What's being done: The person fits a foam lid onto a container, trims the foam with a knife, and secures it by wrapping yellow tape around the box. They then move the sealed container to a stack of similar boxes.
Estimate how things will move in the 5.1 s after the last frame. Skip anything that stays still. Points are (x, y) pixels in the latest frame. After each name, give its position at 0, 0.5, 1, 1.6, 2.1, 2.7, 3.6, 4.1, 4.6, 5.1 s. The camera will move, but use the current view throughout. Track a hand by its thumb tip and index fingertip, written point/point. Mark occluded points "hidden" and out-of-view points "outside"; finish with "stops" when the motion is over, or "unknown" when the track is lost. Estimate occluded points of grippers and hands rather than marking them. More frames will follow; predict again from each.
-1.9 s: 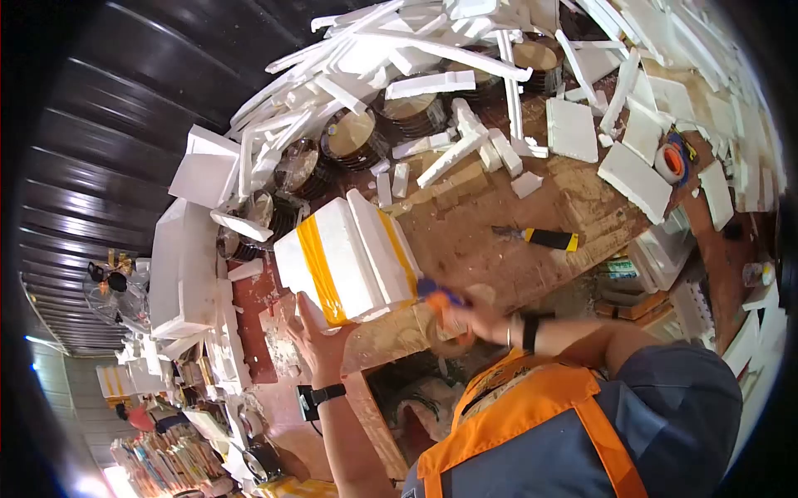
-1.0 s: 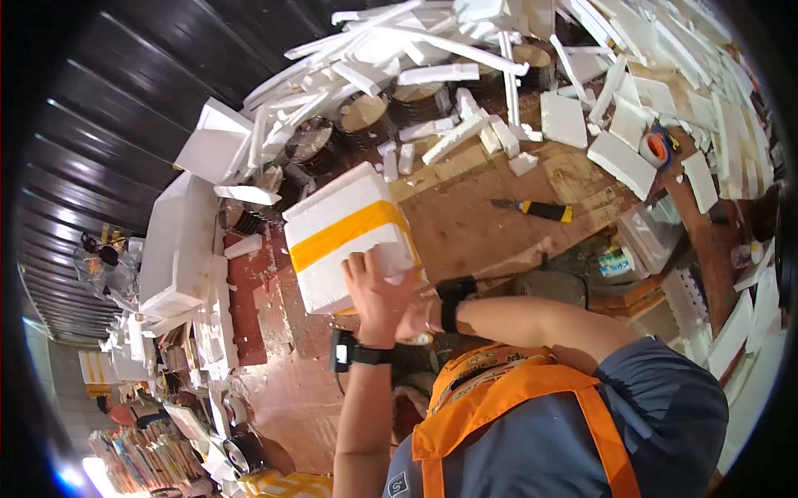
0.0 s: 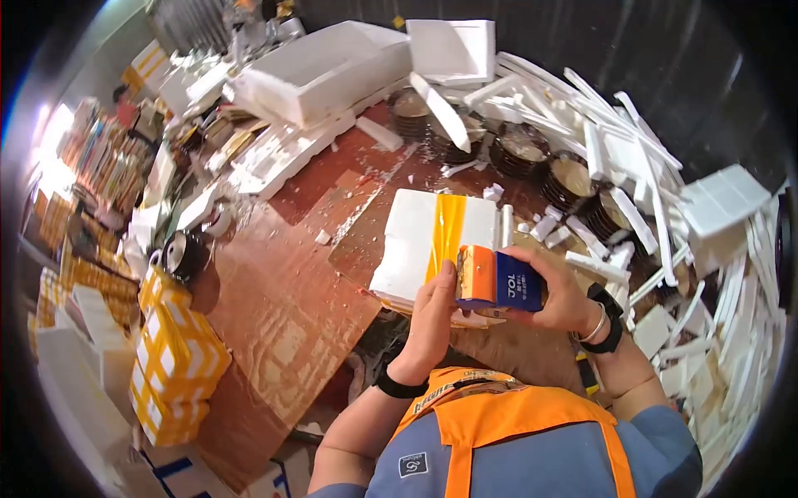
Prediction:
white foam box with yellow tape: (439, 253) (439, 253) (439, 253) (456, 252) (442, 255) (479, 224) (515, 247) (483, 236) (527, 238) (528, 216)
blue and orange tape dispenser with yellow tape: (497, 281) (442, 225) (452, 226) (556, 254) (519, 278) (528, 251) (515, 326) (512, 321) (519, 277) (547, 256)
left hand: (441, 263)/(472, 271) (352, 216)/(359, 223) (405, 256)/(395, 253) (512, 289)/(498, 295) (371, 290)/(368, 283) (447, 255)/(420, 213) (530, 295)/(526, 256) (432, 287)/(426, 222) (502, 295)/(508, 263) (528, 274)/(529, 224)
right hand: (507, 313)/(503, 251) (460, 245)/(439, 201) (467, 243)/(450, 203) (564, 279)/(551, 237) (515, 298)/(529, 263) (534, 245)/(528, 240) (521, 321)/(524, 305) (518, 309)/(513, 293) (521, 278)/(515, 271) (555, 255)/(549, 249)

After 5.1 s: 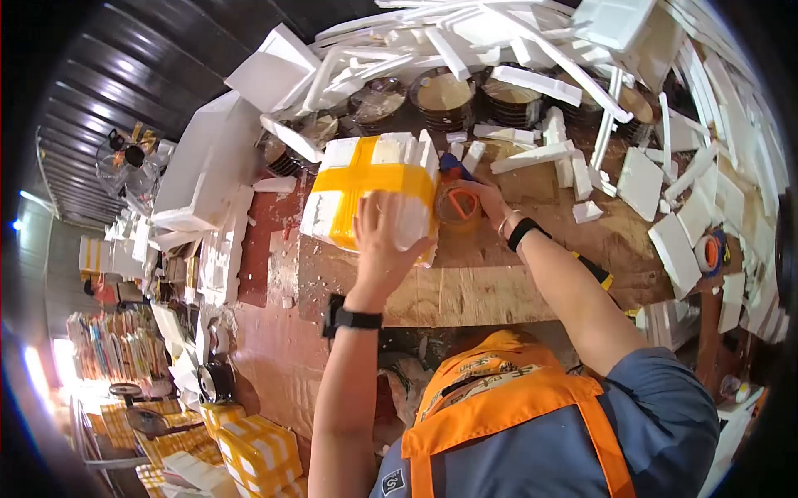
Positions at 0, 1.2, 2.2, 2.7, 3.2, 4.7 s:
white foam box with yellow tape: (372, 197) (314, 253) (353, 228) (368, 226) (380, 229) (390, 263)
blue and orange tape dispenser with yellow tape: (458, 193) (452, 288) (426, 251) (433, 170) (466, 313) (478, 269)
left hand: (426, 240)/(390, 195) (374, 286)/(418, 294) (316, 276)/(324, 266) (313, 250)/(321, 265) (323, 193)/(318, 185) (362, 268)/(340, 235)
right hand: (463, 188)/(457, 183) (470, 314)/(449, 256) (437, 264)/(421, 230) (427, 148)/(426, 160) (472, 297)/(473, 273) (483, 264)/(481, 242)

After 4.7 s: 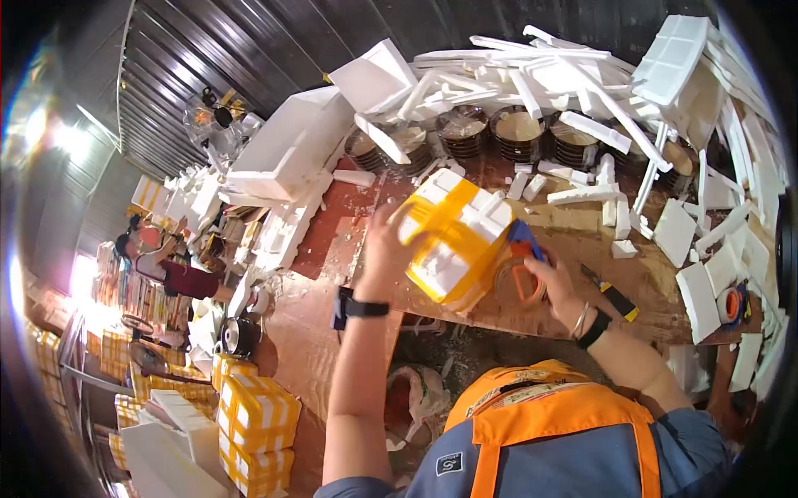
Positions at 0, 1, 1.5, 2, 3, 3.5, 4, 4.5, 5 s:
white foam box with yellow tape: (456, 239) (468, 235) (477, 240) (473, 233) (450, 263) (449, 251) (461, 255) (491, 268) (500, 270)
blue and orange tape dispenser with yellow tape: (524, 264) (562, 260) (502, 362) (607, 268) (524, 165) (543, 213) (573, 272) (584, 315) (569, 363)
left hand: (432, 239)/(421, 207) (479, 286)/(481, 263) (499, 288)/(483, 261) (437, 270)/(440, 268) (421, 192)/(424, 201) (411, 194)/(417, 194) (410, 255)/(396, 243) (491, 328)/(469, 287) (511, 312)/(514, 273)
right hand: (529, 257)/(530, 245) (547, 258)/(537, 260) (506, 375)/(494, 347) (588, 305)/(596, 246) (527, 229)/(525, 229) (526, 234)/(524, 233) (545, 275)/(549, 265) (555, 315)/(559, 300) (541, 358)/(553, 340)

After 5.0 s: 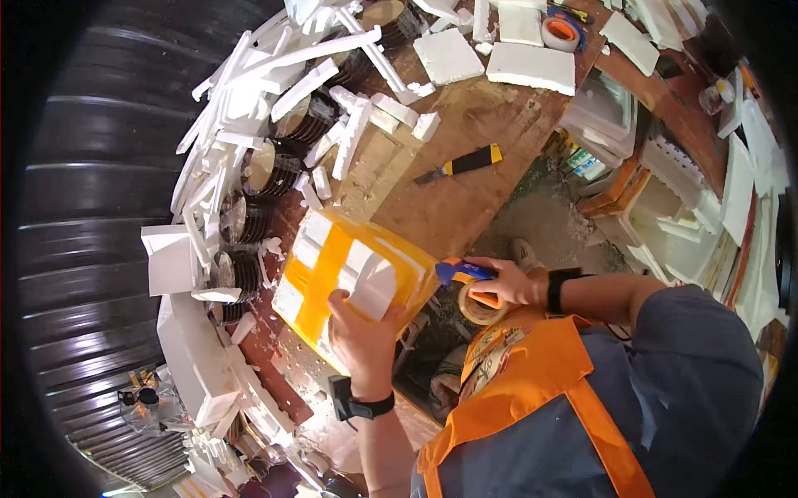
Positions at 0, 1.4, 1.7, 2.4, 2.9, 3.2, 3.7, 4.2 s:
white foam box with yellow tape: (352, 289) (353, 273) (353, 274) (344, 280) (344, 280) (344, 280) (344, 280) (339, 317)
blue and orange tape dispenser with yellow tape: (474, 288) (435, 340) (499, 293) (492, 100) (483, 97) stops
left hand: (390, 309)/(347, 292) (392, 335)/(365, 326) (391, 336)/(362, 329) outside unknown
right hand: (473, 283)/(466, 257) (437, 354)/(424, 323) (491, 293)/(489, 274) (466, 140)/(449, 124) (460, 170)/(445, 157) (459, 174)/(443, 162) (403, 175)/(386, 163) (327, 262)/(327, 250)

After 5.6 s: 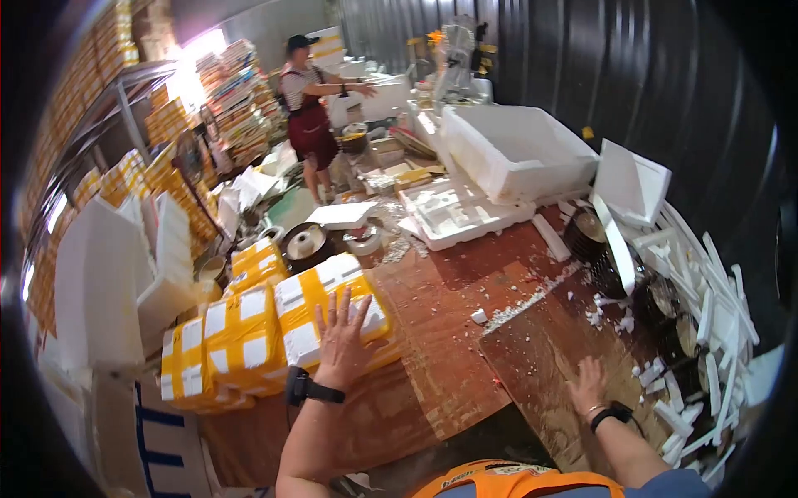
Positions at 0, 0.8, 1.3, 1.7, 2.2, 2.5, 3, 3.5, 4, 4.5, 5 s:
right hand: (567, 385)/(583, 363) (614, 402)/(629, 394) stops

